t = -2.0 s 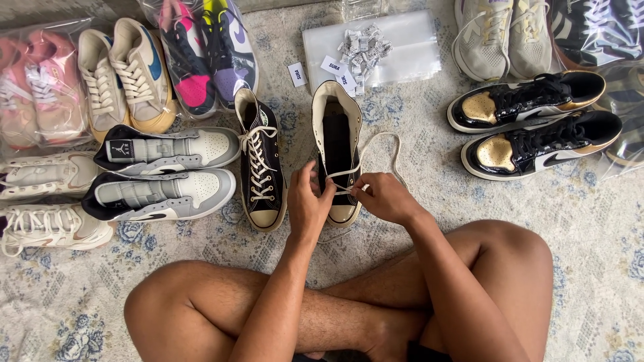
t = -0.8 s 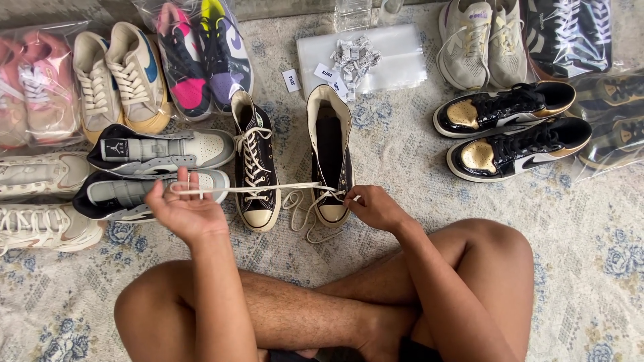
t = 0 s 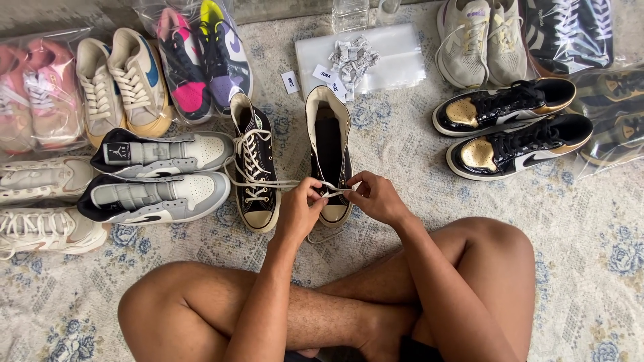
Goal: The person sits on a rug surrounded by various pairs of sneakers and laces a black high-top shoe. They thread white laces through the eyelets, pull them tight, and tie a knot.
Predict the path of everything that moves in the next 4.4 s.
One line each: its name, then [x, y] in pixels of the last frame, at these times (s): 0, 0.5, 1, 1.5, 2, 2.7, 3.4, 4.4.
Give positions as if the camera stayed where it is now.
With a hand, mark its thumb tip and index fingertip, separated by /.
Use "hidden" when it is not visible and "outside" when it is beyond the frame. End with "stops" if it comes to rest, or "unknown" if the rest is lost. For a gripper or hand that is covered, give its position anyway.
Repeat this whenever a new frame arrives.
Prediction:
left hand: [325, 203]/[321, 189] [323, 199]/[322, 189] [324, 200]/[324, 188] [328, 193]/[330, 188] [328, 186]/[327, 186] [326, 204]/[322, 202] [352, 208]/[352, 213] [331, 200]/[328, 202]
right hand: [351, 198]/[351, 188] [346, 192]/[346, 191] [342, 197]/[339, 177] [344, 192]/[339, 181] [349, 191]/[337, 181] [338, 193]/[334, 188] [330, 194]/[327, 193] [343, 188]/[341, 188]

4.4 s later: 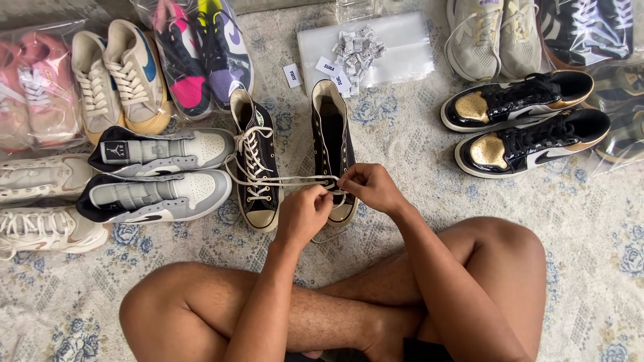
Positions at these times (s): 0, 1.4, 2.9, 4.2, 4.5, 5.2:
white shoelace: [324, 182] [324, 190] [344, 188] [337, 189] [340, 191] [346, 190]
left hand: [332, 198]/[328, 199] [362, 223]/[360, 221] [317, 196]/[310, 187] [327, 185]/[327, 183] [324, 185]/[323, 183] [316, 179]/[313, 182]
right hand: [344, 185]/[342, 185] [350, 202]/[349, 210] [424, 175]/[427, 187] [352, 198]/[355, 193] [373, 199]/[382, 200] [406, 193]/[410, 199]

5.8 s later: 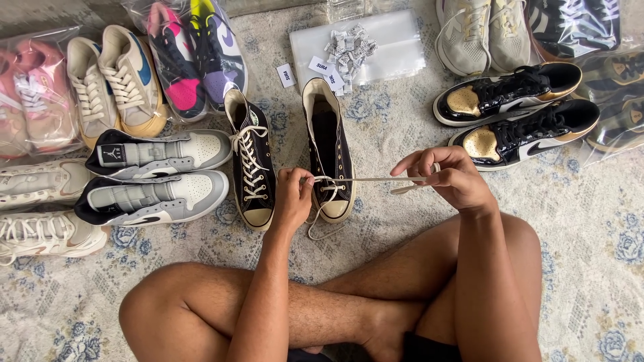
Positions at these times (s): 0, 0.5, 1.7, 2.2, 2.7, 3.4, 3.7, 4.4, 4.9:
white shoelace: [340, 181] [340, 187] [338, 196] [338, 197] [336, 191] [331, 189] [330, 188] [326, 185] [320, 180]
left hand: [310, 181]/[310, 180] [310, 184]/[312, 181] [326, 185]/[331, 172] [324, 186]/[329, 181] [326, 188]/[323, 185] [318, 186]/[313, 184] [314, 183]/[315, 181] [316, 170]/[314, 178] [292, 157]/[292, 162]
right hand: [432, 184]/[432, 183] [422, 198]/[418, 198] [367, 212]/[368, 212] [365, 209]/[366, 209] [366, 206]/[366, 205] [365, 205]/[364, 205] [361, 206]/[363, 206] [338, 196]/[332, 179] [334, 196]/[332, 190]

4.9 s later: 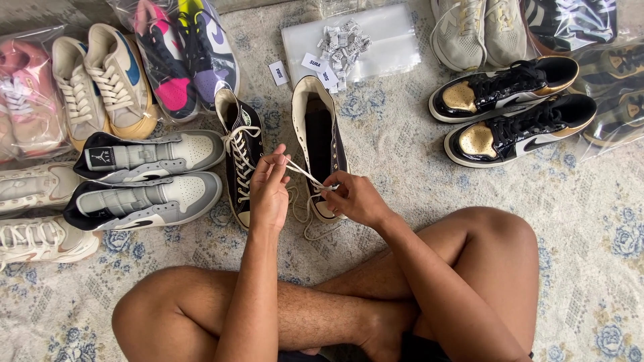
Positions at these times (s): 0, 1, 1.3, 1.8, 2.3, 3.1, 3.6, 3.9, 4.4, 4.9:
white shoelace: [312, 180] [309, 180] [306, 181] [329, 177] [329, 190] [323, 189] [330, 187] [325, 185] [317, 186] [319, 186]
left hand: [283, 157]/[283, 162] [296, 171]/[302, 170] [293, 180]/[301, 181] [321, 183]/[317, 173] [326, 178]/[329, 174] [307, 166]/[311, 159] [319, 176]/[320, 169] [320, 188]/[325, 166] [316, 201]/[308, 193] [308, 197]/[307, 194]
right hand: [327, 195]/[325, 189] [321, 185]/[319, 185] [315, 187]/[314, 180] [340, 166]/[340, 166] [349, 191]/[349, 184] [360, 161]/[357, 159] [336, 203]/[329, 166] [336, 174]/[330, 176] [329, 188]/[336, 163] [332, 184]/[330, 179]

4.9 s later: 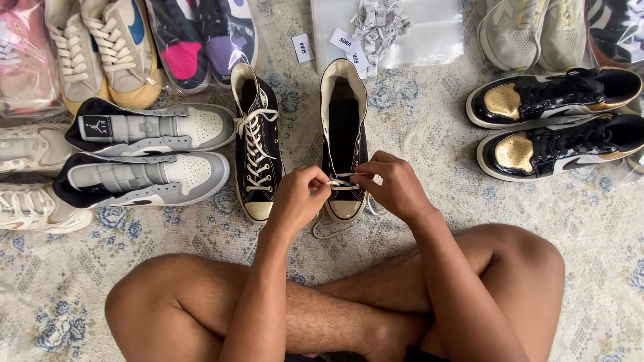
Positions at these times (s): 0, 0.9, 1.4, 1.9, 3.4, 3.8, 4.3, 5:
white shoelace: [343, 181] [349, 179] [358, 180] [359, 181] [351, 181] [353, 183] [354, 183] [360, 181]
left hand: [329, 190]/[328, 187] [339, 168]/[328, 168] [342, 171]/[325, 183] [342, 170]/[324, 186] [377, 212]/[378, 208] [378, 217]/[381, 213] [367, 196]/[341, 188] [364, 193]/[337, 186]
right hand: [359, 180]/[357, 175] [367, 181]/[368, 181] [379, 183]/[383, 185] [386, 186]/[390, 189] [368, 183]/[367, 181] [365, 191]/[375, 196] [368, 190]/[374, 195] [377, 190]/[383, 195]

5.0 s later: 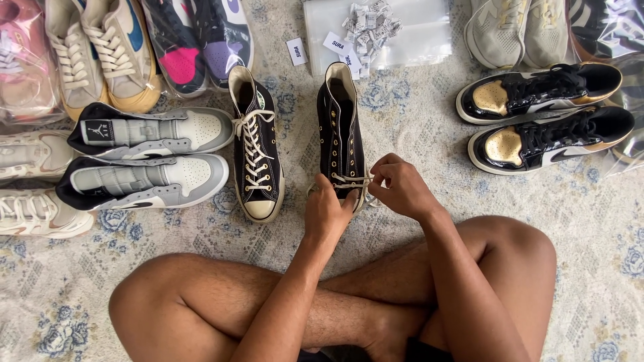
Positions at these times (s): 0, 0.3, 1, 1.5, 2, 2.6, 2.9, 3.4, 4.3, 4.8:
white shoelace: [354, 182] [352, 182] [366, 179] [330, 283] [306, 201] [361, 195] [366, 187] [361, 171] [361, 179] [354, 178]
black high-top sneaker: [341, 140] [341, 140] [359, 143] stops
left hand: [358, 193]/[331, 187] [357, 195]/[330, 188] [326, 243]/[324, 250] [422, 282]/[414, 283] [386, 225]/[389, 228] [369, 213]/[367, 219] [345, 200]/[347, 207] [303, 164]/[313, 159] [314, 191]/[314, 188] [324, 189]/[326, 180]
right hand: [370, 190]/[377, 194] [370, 185]/[376, 191] [379, 159]/[386, 169] [272, 182]/[269, 162] [414, 155]/[397, 153] [369, 194]/[368, 174] [390, 183]/[389, 184] [393, 177]/[390, 182] [465, 154]/[432, 159] [406, 171]/[396, 169]

